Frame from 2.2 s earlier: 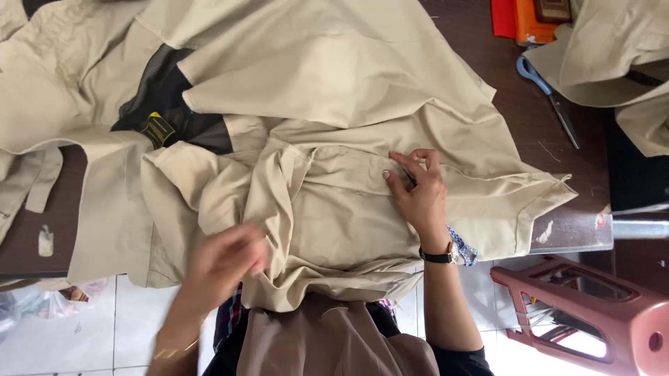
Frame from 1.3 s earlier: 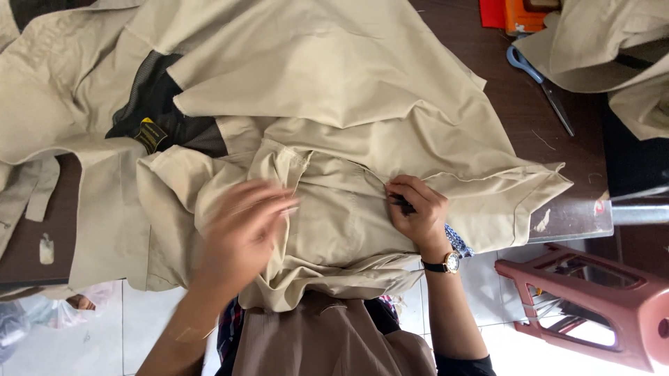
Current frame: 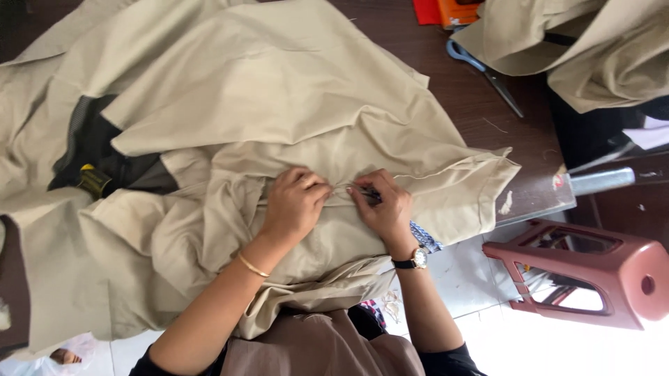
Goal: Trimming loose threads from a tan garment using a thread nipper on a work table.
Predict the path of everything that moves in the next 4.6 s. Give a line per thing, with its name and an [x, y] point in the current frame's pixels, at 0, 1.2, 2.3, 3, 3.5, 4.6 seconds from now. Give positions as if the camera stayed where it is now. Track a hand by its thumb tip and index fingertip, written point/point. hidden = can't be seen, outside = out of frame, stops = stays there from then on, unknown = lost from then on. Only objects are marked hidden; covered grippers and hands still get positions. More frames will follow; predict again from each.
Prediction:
dark thread nipper with lanyard: [370, 194] [370, 197] [363, 193] [361, 199] [362, 195] [349, 190]
left hand: [329, 189]/[328, 192] [318, 186]/[308, 195] [331, 190]/[323, 182] [320, 175]/[318, 180] [320, 191]/[320, 181] [314, 180]/[318, 184]
right hand: [349, 187]/[357, 184] [354, 192]/[354, 186] [344, 192]/[349, 187] [338, 195]/[344, 188] [348, 194]/[348, 183] [333, 190]/[340, 188]

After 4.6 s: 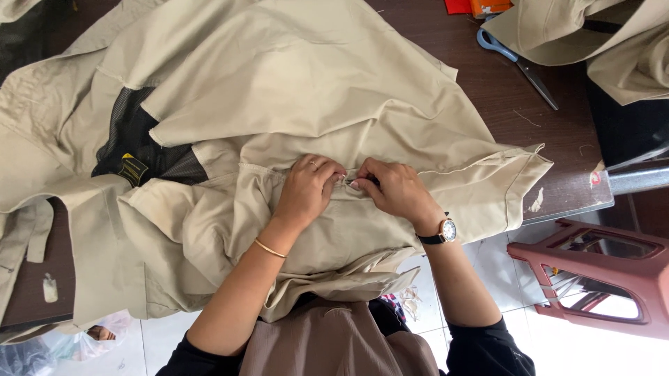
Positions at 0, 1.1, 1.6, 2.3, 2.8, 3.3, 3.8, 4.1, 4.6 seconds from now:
dark thread nipper with lanyard: [373, 182] [397, 173] [460, 214] [530, 195] [474, 245] [472, 246] [467, 250] [459, 245] [457, 232]
left hand: [338, 171]/[342, 175] [326, 163]/[330, 166] [200, 270]/[198, 277] [322, 277]/[329, 263] [439, 218]/[442, 215] [427, 214]/[427, 213] [441, 227]/[438, 226] [444, 232]/[440, 229] [446, 239]/[445, 235]
right hand: [357, 181]/[364, 179] [378, 169]/[374, 165] [439, 203]/[439, 199] [505, 181]/[496, 197] [451, 224]/[436, 221] [449, 222]/[441, 219] [456, 252]/[464, 245] [447, 244]/[464, 241] [451, 240]/[463, 233]

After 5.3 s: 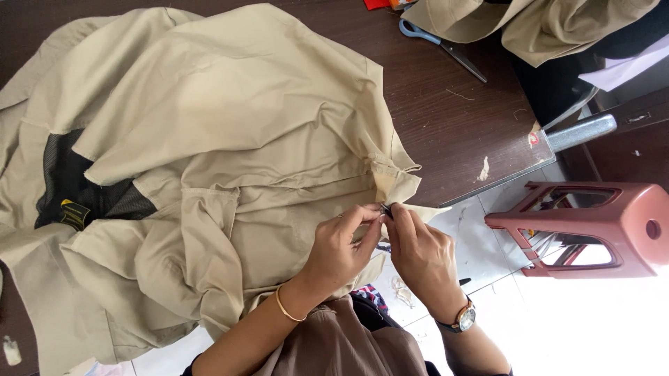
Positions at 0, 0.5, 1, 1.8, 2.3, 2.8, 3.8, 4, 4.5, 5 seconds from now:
tan shirt with dark mesh lining: [207, 178] [207, 176] [207, 176] [206, 177] [207, 177] [209, 176] [209, 176] [202, 175] [212, 172] [231, 168]
dark thread nipper with lanyard: [387, 211] [416, 221] [422, 218] [435, 234] [394, 229] [450, 221] [392, 250] [386, 247] [499, 137] [223, 202]
left hand: [380, 218]/[379, 217] [365, 211]/[366, 210] [382, 224]/[380, 216] [368, 232]/[370, 231] [375, 234]/[376, 237] [384, 254]/[385, 268] [344, 214]/[350, 202] [358, 233]/[361, 207] [221, 234]/[188, 205] [248, 270]/[234, 227]
right hand: [388, 217]/[392, 212] [392, 222]/[399, 218] [394, 217]/[399, 217] [413, 221]/[417, 225] [392, 237]/[404, 241] [416, 217]/[429, 200] [358, 247]/[360, 242] [364, 246]/[372, 222] [492, 130]/[495, 127] [210, 210]/[205, 191]

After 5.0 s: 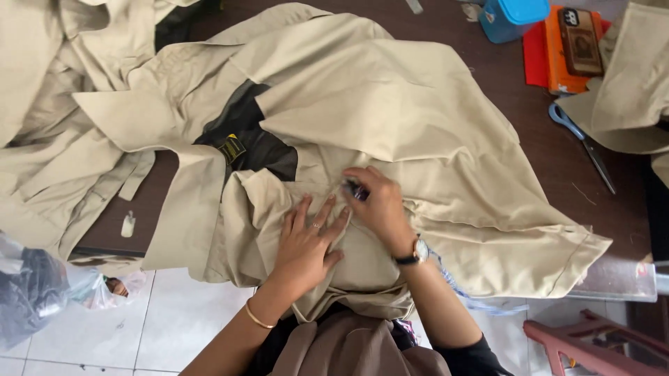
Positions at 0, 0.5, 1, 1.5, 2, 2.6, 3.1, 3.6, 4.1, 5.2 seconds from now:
tan shirt with dark mesh lining: [340, 162] [337, 163] [335, 162] [330, 165] [329, 165] [331, 164] [333, 165] [346, 169] [336, 169] [323, 168]
dark thread nipper with lanyard: [354, 189] [377, 184] [379, 186] [367, 188] [307, 175] [307, 174] [307, 174] [346, 203] hidden [569, 247]
left hand: [341, 255]/[347, 214] [328, 198]/[332, 183] [313, 173]/[315, 177] [277, 156]/[281, 158] [279, 157]/[282, 159] [282, 162]/[285, 163] [290, 168]/[293, 170] [253, 177]/[255, 185] [112, 226]/[86, 218] [225, 200]/[174, 183]
right hand: [340, 190]/[346, 173] [355, 187]/[354, 179] [356, 185]/[354, 180] [348, 186]/[350, 181] [305, 181]/[317, 182] [308, 181]/[316, 176] [309, 180]/[313, 176] [333, 196]/[339, 207] [530, 235]/[525, 236] [552, 232]/[547, 257]

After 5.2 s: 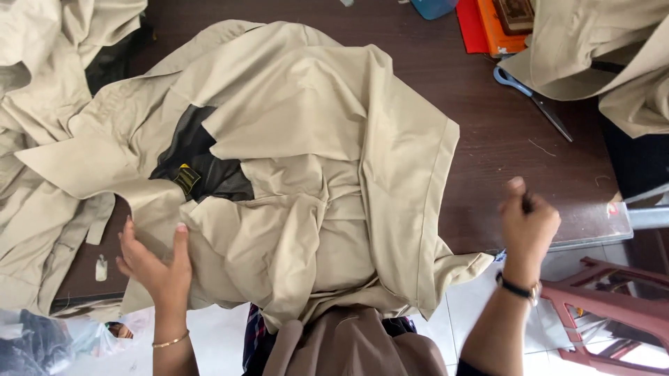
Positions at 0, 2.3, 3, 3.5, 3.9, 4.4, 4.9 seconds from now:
tan shirt with dark mesh lining: [277, 175] [319, 148] [337, 153] [288, 154] [296, 151] [289, 158] [289, 160]
dark thread nipper with lanyard: [527, 204] [593, 244] [476, 241] [353, 238] [326, 208] [323, 212] [321, 216]
left hand: [181, 226]/[127, 220] [110, 271]/[110, 262] [82, 262]/[45, 250] [281, 227]/[248, 194] [256, 236]/[254, 237] [198, 249]/[193, 246] [255, 239]/[251, 236]
right hand: [509, 192]/[509, 217] [567, 242]/[571, 254] [623, 216]/[618, 227] [356, 257]/[350, 229] [318, 215]/[321, 199] [316, 220]/[318, 202] [310, 218]/[309, 209]

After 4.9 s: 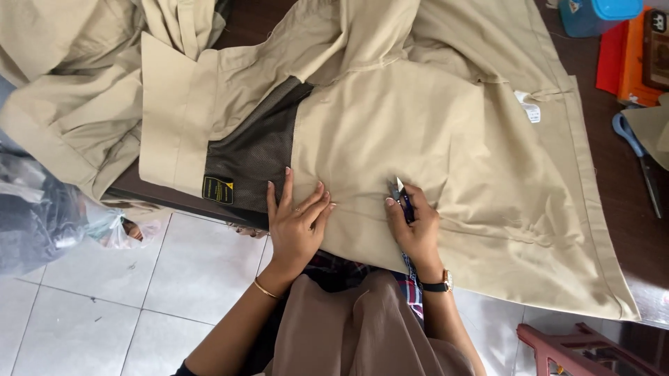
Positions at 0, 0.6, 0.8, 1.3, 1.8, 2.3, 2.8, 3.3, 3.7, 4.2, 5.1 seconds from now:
tan shirt with dark mesh lining: [387, 131] [387, 131] [387, 131] [387, 131] [387, 131] [387, 131] [410, 122] [435, 121] [431, 124] [435, 139] [434, 128]
dark thread nipper with lanyard: [403, 201] [403, 198] [371, 211] [317, 213] [317, 208] [473, 266] [571, 273] [571, 275] [572, 277] [628, 220] [621, 228]
left hand: [334, 201]/[331, 196] [290, 196]/[300, 206] [276, 192]/[288, 201] [276, 199]/[283, 210] [277, 205]/[283, 220] [361, 207]/[366, 178] [504, 234]/[513, 208] [530, 220]/[526, 204] [519, 220]/[513, 220] [338, 139]/[318, 102] [299, 133]/[289, 107]
right hand: [391, 199]/[394, 190] [392, 198]/[396, 189] [355, 208]/[361, 201] [314, 217]/[323, 211] [314, 215]/[324, 212] [453, 256]/[460, 270] [553, 254]/[560, 255] [556, 256]/[561, 259] [557, 256]/[561, 259] [620, 208]/[626, 220] [600, 207]/[613, 203]

